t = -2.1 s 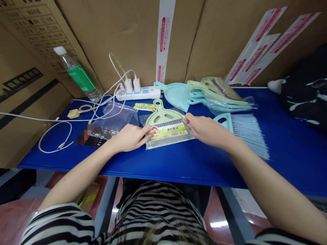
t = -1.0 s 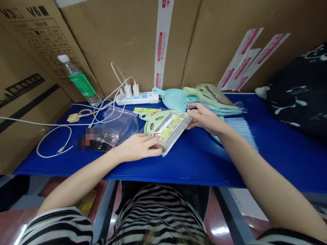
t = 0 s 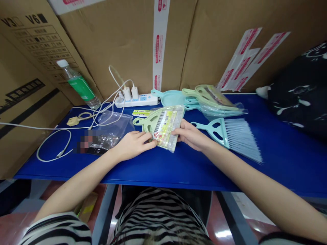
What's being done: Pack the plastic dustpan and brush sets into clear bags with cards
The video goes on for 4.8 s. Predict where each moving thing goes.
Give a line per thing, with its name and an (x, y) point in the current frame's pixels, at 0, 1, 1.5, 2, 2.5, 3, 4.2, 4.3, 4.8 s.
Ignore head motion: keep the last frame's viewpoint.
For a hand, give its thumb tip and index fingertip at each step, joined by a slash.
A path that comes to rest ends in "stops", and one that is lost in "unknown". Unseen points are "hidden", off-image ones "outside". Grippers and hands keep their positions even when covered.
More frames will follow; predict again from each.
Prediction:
bagged green dustpan and brush set: (163, 125) (201, 95) (204, 93) (207, 92) (210, 90) (209, 89) (213, 93) stops
right hand: (168, 132)/(163, 119) (217, 103)/(210, 94) unknown

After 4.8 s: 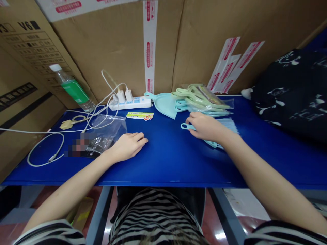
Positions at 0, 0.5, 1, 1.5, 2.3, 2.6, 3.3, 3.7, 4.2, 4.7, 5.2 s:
light blue hand brush: (214, 138) (207, 138) (195, 138) (193, 140) (196, 145) (192, 143) (169, 139) (164, 141) (164, 144) (164, 149) (165, 153)
light blue dustpan: (165, 103) (165, 103) (165, 103) (165, 103) (162, 114) (159, 124) (163, 144) (167, 147) (170, 148) (170, 149) (170, 152)
left hand: (143, 143)/(144, 143) (143, 144)/(144, 143) (143, 144)/(144, 144) (143, 145)/(144, 144) (157, 129)/(156, 130) (157, 138)/(156, 139) (134, 131)/(136, 130) (137, 133)/(139, 133) (139, 135)/(142, 133) (145, 138)/(149, 135) (150, 142)/(155, 140)
right hand: (190, 127)/(186, 127) (180, 129)/(178, 125) (173, 119)/(170, 114) (171, 126)/(170, 123) (163, 134)/(165, 132) (165, 128)/(155, 120) (153, 142)/(147, 139) (150, 139)/(146, 137) (155, 143)/(143, 138) (155, 137)/(146, 130) (154, 141)/(146, 132)

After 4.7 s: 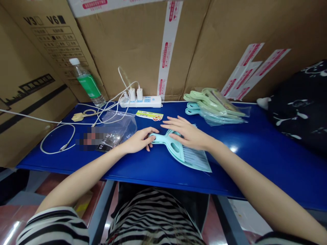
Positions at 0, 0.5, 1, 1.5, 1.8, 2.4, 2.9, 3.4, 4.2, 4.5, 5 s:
light blue hand brush: (181, 149) (182, 153) (182, 153) (181, 153) (179, 152) (166, 145) stops
light blue dustpan: (180, 150) (180, 154) (181, 155) (179, 154) (178, 153) (164, 148) stops
yellow printed product card: (150, 116) (150, 116) (150, 116) (150, 116) (150, 116) (150, 116) (147, 114) (169, 127) (173, 141) (174, 143) (175, 144)
left hand: (156, 137)/(160, 134) (161, 142)/(165, 140) (161, 144)/(163, 140) (162, 145)/(160, 142) (157, 143)/(158, 145) (144, 136)/(144, 141) (141, 136)/(144, 141) (142, 135)/(144, 140) stops
right hand: (167, 137)/(157, 129) (164, 141)/(156, 131) (164, 140)/(156, 131) (164, 138)/(155, 133) (164, 132)/(159, 134) (168, 120)/(160, 121) (160, 117)/(160, 121) (177, 138)/(176, 141) (171, 151)/(163, 132) (172, 144)/(165, 133) (171, 142)/(167, 134)

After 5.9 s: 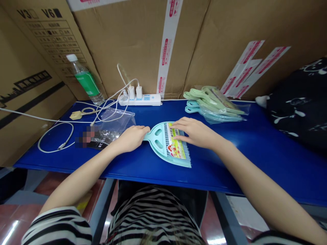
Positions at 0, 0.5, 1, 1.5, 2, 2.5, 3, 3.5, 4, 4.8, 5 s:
light blue hand brush: (166, 143) (166, 143) (167, 143) (169, 144) (169, 143) (169, 143) (170, 145) (164, 142) (161, 145) stops
light blue dustpan: (165, 146) (165, 146) (166, 147) (168, 147) (168, 146) (168, 147) (168, 149) (163, 146) (159, 150) stops
yellow printed product card: (176, 142) (175, 142) (177, 142) (178, 143) (179, 143) (179, 143) (179, 145) (173, 143) (169, 146) stops
clear plastic bag: (114, 125) (114, 125) (114, 125) (114, 125) (112, 125) (120, 124) (128, 127) (130, 126) (131, 123) (134, 124) (135, 122)
left hand: (143, 133)/(145, 139) (143, 133)/(146, 138) (144, 133)/(147, 139) (147, 135)/(149, 139) (131, 124)/(134, 125) (131, 128)/(132, 130) (133, 128)/(137, 129) (137, 129)/(141, 128) (137, 129)/(142, 129) (141, 130)/(148, 124) (142, 131)/(149, 124)
right hand: (171, 138)/(168, 131) (172, 136)/(169, 130) (177, 128)/(171, 126) (181, 123)/(175, 126) (182, 124)/(174, 125) (181, 124)/(175, 127) (183, 126)/(178, 131) (182, 126)/(176, 131) (179, 127)/(172, 133) stops

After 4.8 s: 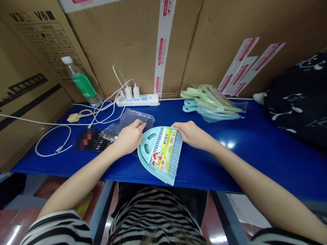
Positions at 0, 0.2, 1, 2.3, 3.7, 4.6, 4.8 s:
light blue hand brush: (157, 148) (159, 147) (164, 142) (161, 142) (154, 132) stops
light blue dustpan: (156, 152) (158, 151) (163, 146) (160, 146) (154, 135) stops
yellow printed product card: (164, 149) (166, 148) (171, 143) (168, 144) (162, 132) stops
clear plastic bag: (131, 125) (132, 123) (136, 130) (142, 139) (147, 134) (155, 134) (155, 134)
left hand: (139, 131)/(145, 125) (140, 132)/(146, 125) (120, 125)/(123, 117) (133, 128)/(137, 121) (125, 126)/(131, 118) (122, 122)/(129, 116) (122, 122)/(128, 116)
right hand: (175, 129)/(169, 135) (176, 129)/(170, 134) (181, 124)/(175, 131) (177, 127)/(172, 132) (173, 125)/(170, 119) (172, 125)/(170, 124) (166, 130)/(164, 127)

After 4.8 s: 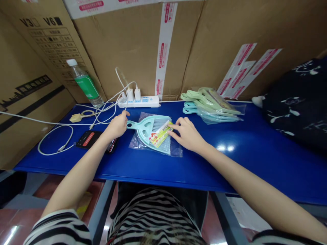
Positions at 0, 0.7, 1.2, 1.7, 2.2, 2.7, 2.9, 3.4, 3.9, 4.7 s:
light blue hand brush: (153, 131) (153, 131) (152, 131) (153, 132) (154, 133) (155, 133) (154, 133) (153, 133) (155, 136) (153, 139)
light blue dustpan: (153, 135) (153, 134) (152, 134) (153, 136) (154, 136) (155, 136) (154, 137) (153, 137) (155, 140) (153, 142)
yellow printed product card: (161, 133) (159, 133) (159, 133) (159, 135) (160, 135) (160, 136) (158, 137) (157, 137) (159, 141) (158, 144)
clear plastic bag: (155, 135) (156, 135) (156, 134) (157, 137) (157, 139) (158, 141) (158, 142) (158, 142) (159, 145) (158, 148)
left hand: (124, 122)/(130, 117) (124, 122)/(130, 116) (124, 122)/(130, 116) (125, 121)/(131, 116) (130, 121)/(134, 117) (132, 124)/(141, 121) (131, 125)/(140, 118) (133, 125)/(142, 122) (132, 125)/(141, 123) (135, 126)/(138, 125)
right hand: (166, 131)/(164, 128) (172, 129)/(171, 126) (177, 125)/(176, 127) (181, 125)/(179, 127) (180, 126)/(177, 125) (184, 130)/(180, 132) (185, 134)/(179, 132) (184, 134)/(175, 130) (187, 139)/(182, 135) (188, 146)/(182, 140)

